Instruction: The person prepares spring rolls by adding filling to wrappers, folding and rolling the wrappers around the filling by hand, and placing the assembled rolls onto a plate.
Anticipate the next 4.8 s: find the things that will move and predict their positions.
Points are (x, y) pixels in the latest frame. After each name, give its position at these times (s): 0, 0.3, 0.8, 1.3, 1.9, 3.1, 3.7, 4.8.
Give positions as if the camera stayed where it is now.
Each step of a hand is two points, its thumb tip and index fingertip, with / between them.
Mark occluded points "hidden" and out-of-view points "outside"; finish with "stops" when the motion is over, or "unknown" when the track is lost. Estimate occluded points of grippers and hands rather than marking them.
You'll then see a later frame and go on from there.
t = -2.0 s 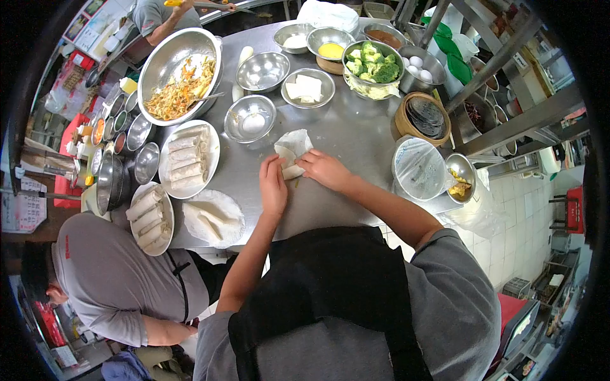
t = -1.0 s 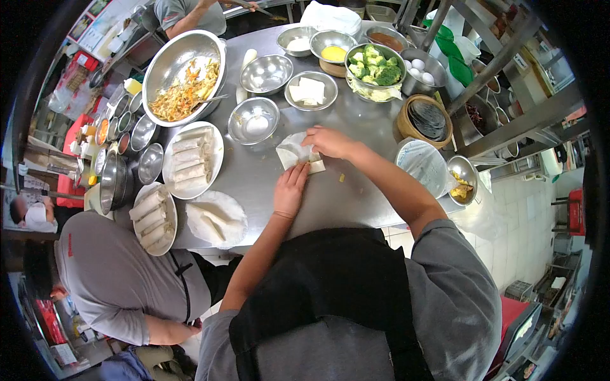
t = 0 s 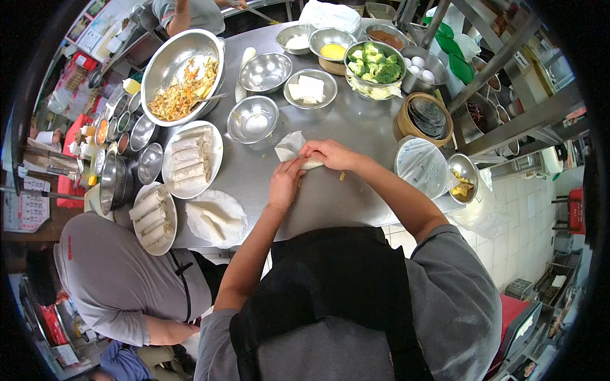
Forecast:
left hand: (304, 172)/(304, 159) (304, 172)/(304, 160) (303, 170)/(303, 157) (299, 163)/(296, 158) (298, 160)/(299, 150) (294, 161)/(291, 145) (298, 162)/(294, 155) (299, 172)/(293, 158)
right hand: (312, 155)/(304, 154) (310, 155)/(303, 147) (305, 155)/(299, 145) (308, 165)/(301, 157) (306, 156)/(304, 152) (310, 165)/(303, 152) (311, 171)/(304, 159) (313, 153)/(301, 151)

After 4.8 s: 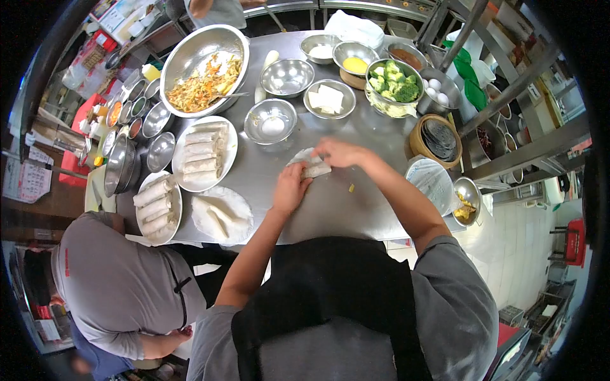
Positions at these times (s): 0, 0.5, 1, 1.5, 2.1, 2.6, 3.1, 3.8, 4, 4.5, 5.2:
right hand: (326, 162)/(314, 159) (277, 127)/(270, 131) (314, 159)/(300, 157) (286, 126)/(279, 131) (333, 161)/(317, 161) (307, 124)/(294, 131) (291, 146)/(281, 153) (307, 143)/(294, 150) (286, 123)/(278, 125) (340, 156)/(317, 163) (306, 153)/(288, 161)

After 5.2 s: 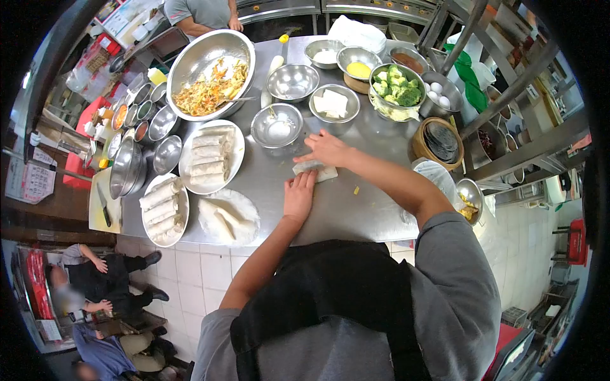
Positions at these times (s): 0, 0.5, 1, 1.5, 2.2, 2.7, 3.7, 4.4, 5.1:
spring roll: (315, 171) (319, 170) (318, 172) (316, 169) (312, 168) (312, 165) (309, 158) (312, 165) (308, 167)
left hand: (311, 186)/(314, 171) (317, 184)/(315, 170) (316, 180)/(311, 166) (311, 174)/(310, 167) (309, 168)/(306, 161) (309, 173)/(307, 159) (304, 169)/(302, 154) (305, 175)/(304, 163) (280, 186)/(278, 175)
right hand: (312, 156)/(295, 164) (327, 157)/(315, 151) (327, 180)/(319, 168) (325, 174)/(317, 164) (328, 171)/(314, 161) (326, 167)/(314, 155) (322, 162)/(317, 153) (322, 163)/(320, 159) (316, 176)/(306, 159)

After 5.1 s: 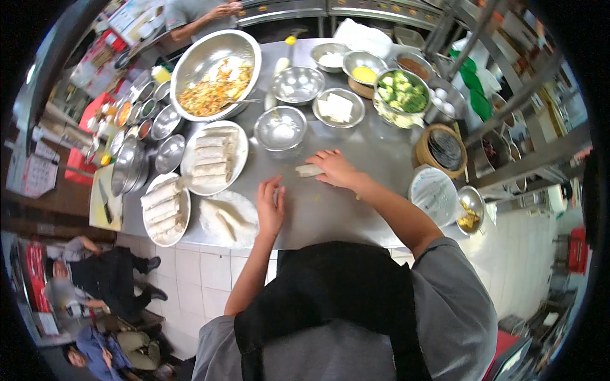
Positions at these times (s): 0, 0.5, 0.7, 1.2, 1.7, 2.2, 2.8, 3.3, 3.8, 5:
spring roll: (311, 170) (267, 168) (208, 165) (200, 169) (207, 163) stops
thin round spring roll wrapper: hidden hidden hidden hidden hidden (239, 221) (243, 213) (246, 216) (253, 217) (320, 181)
stack of round white wrappers: (229, 219) (229, 219) (229, 219) (229, 219) (222, 218) (238, 224) (240, 216) (242, 217) (246, 218) (240, 215)
left hand: (282, 189)/(280, 179) (258, 237)/(255, 228) (249, 241)/(245, 232) (224, 232)/(207, 228) (248, 230)/(232, 216) (215, 225)/(222, 217) (239, 215)/(244, 208) (247, 221)/(255, 216) (247, 218)/(252, 215) (296, 194)/(270, 169)
right hand: (319, 180)/(309, 163) (267, 179)/(264, 167) (218, 174)/(215, 160) (203, 175)/(204, 168) (246, 215)/(247, 209) (236, 221)/(234, 209) (250, 223)/(256, 212) (258, 231)/(262, 218) (266, 212)/(270, 204) (336, 132)/(330, 129)

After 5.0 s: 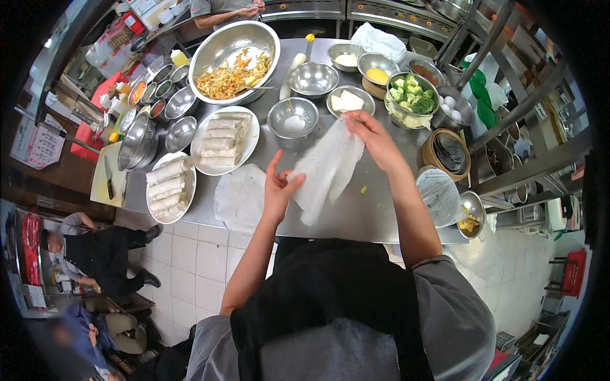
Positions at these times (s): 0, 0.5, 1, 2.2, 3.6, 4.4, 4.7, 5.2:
metal spoon: (255, 88) (255, 88) (255, 88) (255, 88) (234, 58) (241, 57) (254, 46) (247, 58)
left hand: (305, 178)/(281, 152) (298, 186)/(297, 174) (310, 204)/(311, 197) (304, 185)/(304, 166) (278, 186)/(285, 179) (273, 179)/(279, 171) (274, 184)/(282, 176) (272, 188)/(279, 180)
right hand: (348, 120)/(343, 119) (364, 164)/(361, 160) (329, 219)/(334, 206) (356, 184)/(357, 178) (250, 60)/(248, 60) (252, 57)/(252, 59) (264, 51)/(264, 52) (255, 61)/(257, 61)

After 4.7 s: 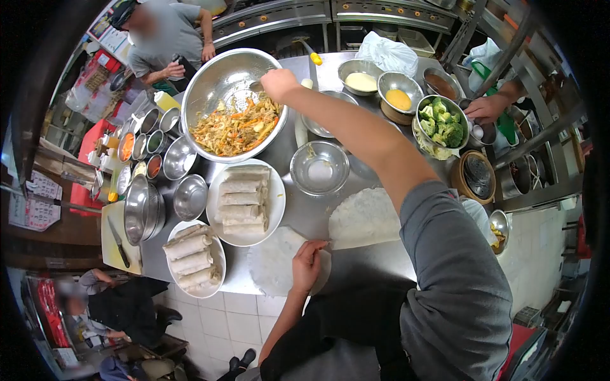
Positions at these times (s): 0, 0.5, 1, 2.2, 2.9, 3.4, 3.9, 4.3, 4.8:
metal spoon: (257, 86) (254, 102) hidden (267, 110) (259, 107) (260, 107) (386, 204) (386, 223) (396, 222)
left hand: (316, 252)/(324, 243) (315, 256)/(322, 249) (313, 255)/(319, 247) (318, 263)/(325, 256) (319, 267)/(325, 260) (325, 266)/(332, 260) (337, 266)/(344, 260) (362, 246)/(367, 239) (354, 244)/(354, 234)
right hand: (270, 89)/(269, 89) (261, 103)/(263, 102) (256, 108)/(258, 108) (271, 109)/(269, 111) (268, 104)/(265, 106) (285, 107)/(275, 105) (407, 205)/(399, 199) (405, 223)/(398, 221) (414, 230)/(407, 224)

